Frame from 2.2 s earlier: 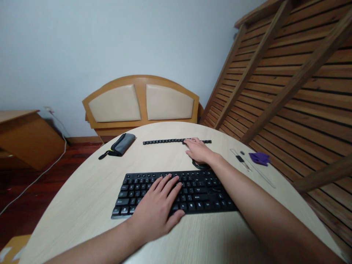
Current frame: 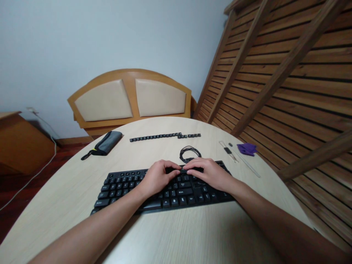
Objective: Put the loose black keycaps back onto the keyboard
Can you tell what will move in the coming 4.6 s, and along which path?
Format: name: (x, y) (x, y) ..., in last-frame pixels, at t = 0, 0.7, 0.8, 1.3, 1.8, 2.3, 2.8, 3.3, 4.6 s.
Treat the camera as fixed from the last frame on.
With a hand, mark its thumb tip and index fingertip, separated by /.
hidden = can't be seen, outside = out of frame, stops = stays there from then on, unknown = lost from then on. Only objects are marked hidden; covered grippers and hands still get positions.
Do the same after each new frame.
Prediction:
small black keycap: (179, 137) (179, 137) (179, 137) (179, 137) (179, 137) (179, 137) (181, 150) (191, 167) (193, 167)
left hand: (179, 171)/(183, 171) (178, 174)/(183, 175) (178, 175)/(184, 175) (182, 177)/(185, 179) (186, 178)/(182, 162) (188, 178)/(183, 163) (186, 177)/(185, 166) (183, 178)/(187, 171) (187, 181)/(191, 169)
right hand: (187, 171)/(182, 171) (189, 172)/(183, 174) (190, 173)/(184, 176) (190, 174)/(185, 176) (190, 158)/(186, 158) (181, 143)/(177, 137) (184, 151)/(180, 150) (195, 167)/(192, 167) (197, 167)/(193, 168)

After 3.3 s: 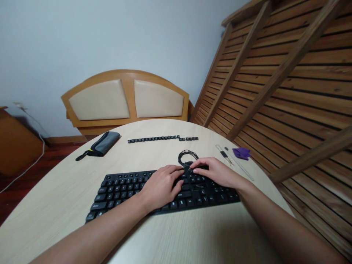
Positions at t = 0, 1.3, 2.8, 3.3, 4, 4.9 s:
small black keycap: (180, 139) (180, 139) (180, 139) (180, 139) (181, 139) (194, 163)
left hand: (182, 181)/(185, 173) (186, 183)/(189, 172) (189, 189)/(191, 174) (188, 188)/(191, 176) stops
right hand: (194, 170)/(190, 170) (195, 170)/(191, 171) (195, 175)/(192, 175) (195, 174)/(193, 176) (183, 144)/(180, 138) (197, 165)/(192, 163)

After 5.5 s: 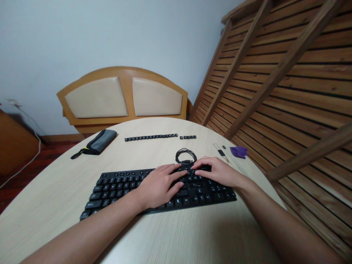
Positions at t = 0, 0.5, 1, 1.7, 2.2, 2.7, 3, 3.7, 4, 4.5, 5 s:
small black keycap: (181, 138) (181, 138) (181, 138) (181, 138) (181, 138) (181, 138) (181, 137) (189, 149) (199, 165) (198, 170) (198, 171)
right hand: (195, 172)/(191, 171) (195, 173)/(191, 173) (196, 173)/(195, 175) (197, 173)/(195, 176) (197, 173)/(194, 176) (188, 150)/(183, 144) (185, 143)/(181, 137) (191, 151)/(187, 149) (201, 168)/(196, 166) (200, 172)/(196, 171) (199, 173)/(196, 172)

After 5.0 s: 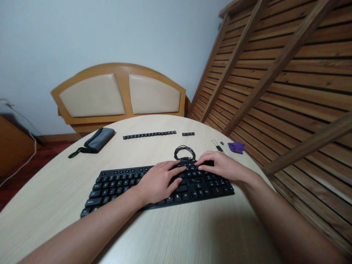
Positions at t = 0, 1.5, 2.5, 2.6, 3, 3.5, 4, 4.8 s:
small black keycap: (184, 134) (184, 134) (184, 134) (184, 134) (184, 134) (182, 135) (194, 146) (204, 164)
right hand: (198, 168)/(195, 168) (198, 168)/(199, 170) (200, 168)/(198, 171) (199, 167)/(197, 170) (191, 148)/(187, 143) (185, 138)/(180, 136) (195, 147)/(191, 145) (205, 166)/(200, 166)

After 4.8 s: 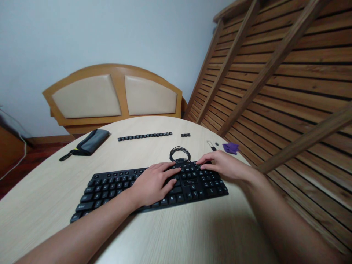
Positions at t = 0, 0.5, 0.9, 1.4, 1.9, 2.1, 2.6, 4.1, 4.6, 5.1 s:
small black keycap: (183, 136) (183, 136) (183, 136) (183, 136) (183, 136) (183, 136) (183, 136) (203, 162) (203, 165) (202, 166)
right hand: (200, 167)/(195, 167) (200, 169)/(195, 168) (199, 169)/(195, 171) (200, 168)/(194, 169) (200, 168)/(194, 169) (201, 168)/(195, 170) (192, 151)/(190, 153) (205, 164)/(201, 164) (204, 167)/(202, 167) (203, 168)/(201, 169)

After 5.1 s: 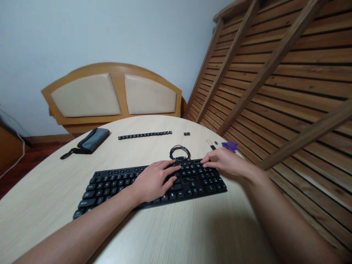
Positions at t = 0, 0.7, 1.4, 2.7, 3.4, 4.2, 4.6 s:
small black keycap: (185, 133) (185, 133) (185, 133) (193, 146) (205, 157) (206, 164) (206, 164)
right hand: (203, 166)/(201, 167) (204, 166)/(202, 168) (198, 156)/(198, 159) (195, 148)/(189, 145) (206, 158)/(202, 157) (207, 164)/(204, 165) (207, 165)/(205, 165)

